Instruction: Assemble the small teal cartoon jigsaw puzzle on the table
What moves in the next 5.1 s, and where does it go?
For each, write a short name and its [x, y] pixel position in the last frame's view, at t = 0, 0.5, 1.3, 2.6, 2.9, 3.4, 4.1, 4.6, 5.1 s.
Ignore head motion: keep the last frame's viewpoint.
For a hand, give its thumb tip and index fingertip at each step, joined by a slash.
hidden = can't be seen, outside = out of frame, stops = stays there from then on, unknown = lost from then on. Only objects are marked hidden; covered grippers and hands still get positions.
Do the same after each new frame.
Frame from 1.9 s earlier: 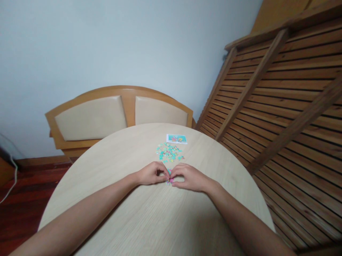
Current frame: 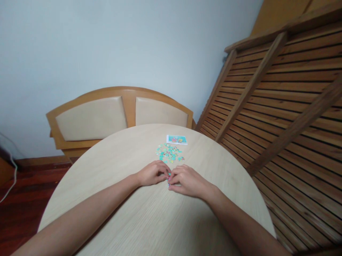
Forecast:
teal puzzle piece with pink detail: [182, 159] [182, 159] [183, 159] [183, 177] [178, 177] stops
left hand: [170, 178]/[169, 180] [170, 180]/[169, 180] [171, 185]/[170, 179] [172, 185]/[176, 181] stops
right hand: [169, 189]/[170, 188] [171, 189]/[171, 189] [186, 166]/[182, 161] [185, 180]/[182, 176] [180, 177]/[178, 177] [178, 174]/[176, 175] [178, 177]/[176, 178] [179, 178]/[176, 178] [181, 184]/[179, 179]

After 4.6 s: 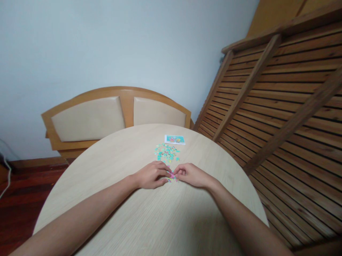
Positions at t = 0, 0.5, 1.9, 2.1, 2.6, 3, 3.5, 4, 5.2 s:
light teal puzzle piece: hidden hidden hidden hidden hidden [175, 147] [185, 158] [187, 167] [184, 178]
right hand: [176, 177]/[173, 177] [179, 183]/[176, 178] [178, 176]/[174, 175] [178, 176]/[176, 178] [181, 160]/[177, 158] [180, 150]/[173, 146] [187, 159]/[186, 157] [189, 167]/[185, 166] [187, 181]/[184, 178]

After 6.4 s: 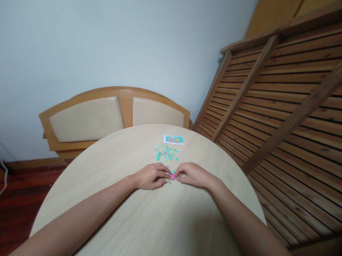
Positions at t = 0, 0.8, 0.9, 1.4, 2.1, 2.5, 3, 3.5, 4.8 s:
teal and white puzzle piece: hidden hidden hidden [167, 152] [173, 161] [173, 168] [174, 169] stops
right hand: [180, 178]/[174, 179] [172, 159]/[169, 154] [171, 155]/[169, 153] [167, 154]/[167, 154] [172, 162]/[171, 162] [173, 168]/[171, 169] [175, 168]/[171, 169] [175, 166]/[171, 167] [175, 170]/[173, 169]

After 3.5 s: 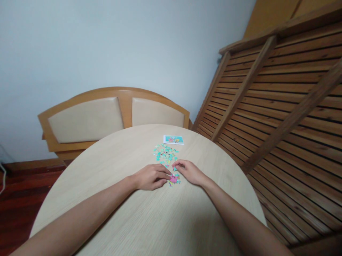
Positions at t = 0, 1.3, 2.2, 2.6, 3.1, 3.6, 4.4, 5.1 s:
teal and white puzzle piece: [174, 169] [174, 170] [172, 172] [172, 172] [172, 172] [172, 173] stops
left hand: [166, 182]/[174, 181] [166, 183]/[176, 183] [166, 180]/[174, 177] [166, 179]/[173, 177] [166, 180]/[173, 177] [166, 180]/[173, 178] [163, 171]/[169, 170] [161, 170]/[166, 166]
right hand: [175, 166]/[171, 167] [175, 171]/[173, 169] [174, 171]/[173, 171] [173, 172]/[173, 171] [172, 174]/[172, 174] [174, 174]/[173, 175] [173, 172]/[166, 167] [179, 170]/[178, 170]

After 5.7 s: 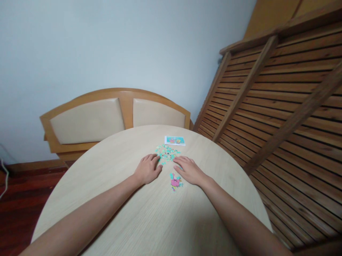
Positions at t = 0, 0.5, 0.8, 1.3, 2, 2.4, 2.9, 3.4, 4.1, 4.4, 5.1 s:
pink assembled puzzle section: [175, 183] [175, 183] [175, 183] [177, 183] [173, 171] [174, 171] [175, 171] [175, 171] [173, 173] stops
yellow-green puzzle piece: hidden hidden hidden [181, 167] [183, 167] [178, 175] [177, 176] [177, 176] hidden hidden hidden
left hand: [161, 166]/[161, 158] [165, 171]/[167, 162] [165, 173]/[168, 162] [170, 187]/[179, 186] [168, 179]/[176, 173] [167, 180]/[177, 174] [167, 181]/[177, 174] [168, 181]/[177, 175] [170, 187]/[178, 178] stops
right hand: [175, 168]/[172, 161] [175, 167]/[172, 160] [177, 167]/[174, 161] [184, 162]/[180, 162] [185, 167]/[183, 167] [178, 174]/[177, 175] [178, 175]/[175, 176] [179, 175]/[176, 176] [186, 166]/[184, 167] [181, 166]/[177, 161] [165, 156]/[159, 156]

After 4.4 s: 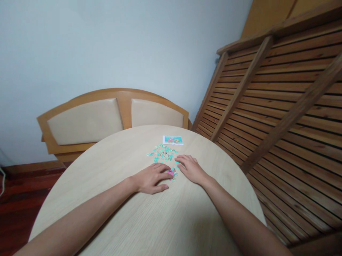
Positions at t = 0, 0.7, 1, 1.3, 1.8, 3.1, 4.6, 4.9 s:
pink assembled puzzle section: [171, 174] [170, 173] [170, 173] [170, 173] [170, 173] [174, 182] stops
teal patterned puzzle piece: hidden hidden hidden [165, 151] [165, 151] [174, 168] [179, 164] [179, 165]
right hand: [178, 165]/[174, 161] [163, 156]/[157, 155] [165, 152]/[162, 153] [164, 153]/[164, 153] [164, 154]/[163, 152] [175, 170]/[172, 168] [192, 159]/[189, 159] [182, 164]/[181, 164]

